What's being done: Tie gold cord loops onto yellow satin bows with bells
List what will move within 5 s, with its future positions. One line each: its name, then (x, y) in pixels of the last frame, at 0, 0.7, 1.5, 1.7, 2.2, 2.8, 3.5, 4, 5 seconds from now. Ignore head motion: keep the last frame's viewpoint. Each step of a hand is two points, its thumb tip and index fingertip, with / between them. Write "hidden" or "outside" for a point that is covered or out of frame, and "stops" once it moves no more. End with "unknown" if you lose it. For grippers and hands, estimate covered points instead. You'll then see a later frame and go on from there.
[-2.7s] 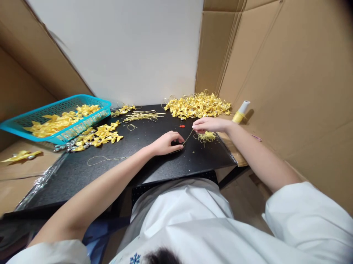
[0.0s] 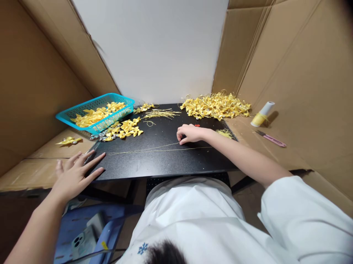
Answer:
right hand: (180, 145)/(182, 143) (188, 140)/(192, 139) (196, 138)/(199, 136) (198, 137)/(202, 135) (202, 126)/(203, 127) (198, 133)/(199, 135) (197, 133)/(199, 134) (206, 125)/(207, 126) (216, 125)/(218, 127)

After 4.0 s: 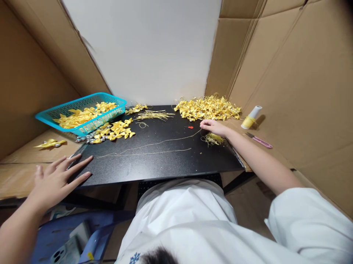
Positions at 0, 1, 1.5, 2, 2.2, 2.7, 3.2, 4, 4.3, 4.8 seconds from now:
long gold cord: (149, 148) (148, 148) (148, 150) (148, 150) (150, 152) (153, 155) (155, 150) (157, 150) (157, 150) (158, 146)
right hand: (199, 127)/(200, 129) (209, 127)/(211, 129) (186, 149)/(183, 145) (188, 162)/(181, 149) (200, 165)/(193, 152) (222, 164)/(217, 154) (188, 142)/(188, 142) (184, 141)/(188, 141) (182, 143)/(185, 143) (184, 142)/(188, 141)

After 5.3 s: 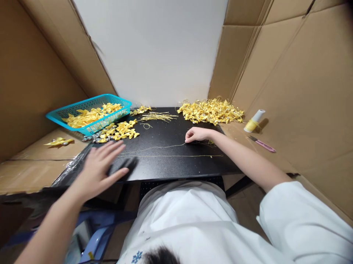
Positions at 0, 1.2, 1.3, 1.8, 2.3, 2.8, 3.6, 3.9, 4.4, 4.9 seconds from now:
left hand: (125, 167)/(125, 147) (120, 170)/(118, 155) stops
right hand: (185, 145)/(189, 143) (185, 144)/(190, 144) (186, 144)/(191, 143) (190, 141)/(194, 141) (194, 147)/(195, 146) (188, 146)/(191, 145) (194, 141)/(198, 141) (187, 147)/(189, 145) (187, 144)/(189, 146) (194, 139)/(197, 143)

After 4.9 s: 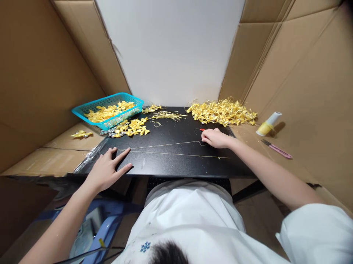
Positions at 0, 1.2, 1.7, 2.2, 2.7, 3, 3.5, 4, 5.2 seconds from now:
long gold cord: (172, 144) (174, 142) (175, 141) (171, 144) (171, 152) (170, 149) (163, 151) (164, 152) (165, 152)
left hand: (130, 163)/(129, 149) (130, 164)/(125, 148) (130, 163)/(127, 149) (129, 163)/(126, 149) (121, 162)/(118, 146) (116, 163)/(117, 147) (113, 166)/(114, 150) stops
right hand: (203, 139)/(205, 143) (216, 134)/(218, 137) (217, 132)/(218, 135) (220, 131)/(216, 129) (234, 173)/(224, 158) (221, 155)/(215, 146) (201, 159)/(194, 147) (209, 162)/(202, 149) (174, 171)/(174, 153)

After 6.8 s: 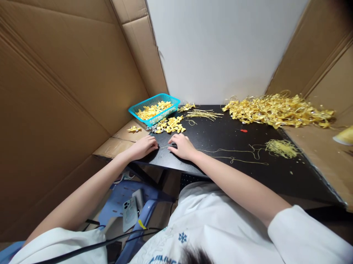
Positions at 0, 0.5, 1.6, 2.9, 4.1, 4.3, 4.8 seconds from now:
long gold cord: (212, 153) (214, 153) (213, 161) (238, 151) (224, 150) (215, 139) (210, 129)
left hand: (159, 146)/(156, 149) (163, 147)/(162, 148) (200, 158)/(190, 162) (203, 118)/(193, 127) (201, 125)/(190, 132) (200, 124)/(188, 131) (149, 101)/(149, 108)
right hand: (168, 149)/(168, 145) (164, 149)/(166, 151) (220, 166)/(221, 171) (207, 157)/(210, 158) (210, 141)/(213, 147) (219, 140)/(223, 145) (237, 141)/(241, 145)

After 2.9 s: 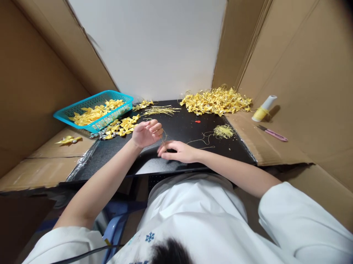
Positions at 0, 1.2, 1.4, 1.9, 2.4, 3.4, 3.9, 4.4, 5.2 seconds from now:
long gold cord: (190, 143) (179, 145) (169, 136) (163, 127) (167, 140) (136, 123) (162, 145) (160, 148) (144, 147)
left hand: (153, 117)/(146, 127) (152, 124)/(143, 133) (151, 123)/(142, 132) (75, 103)/(77, 112) (106, 122)/(98, 122) unknown
right hand: (162, 156)/(167, 155) (164, 139)/(169, 144) (171, 136)/(178, 140) (185, 134)/(192, 137) (206, 152)/(215, 154) (151, 127)/(160, 136) (205, 146)/(214, 152) (202, 144)/(210, 150) (190, 142)/(197, 149)

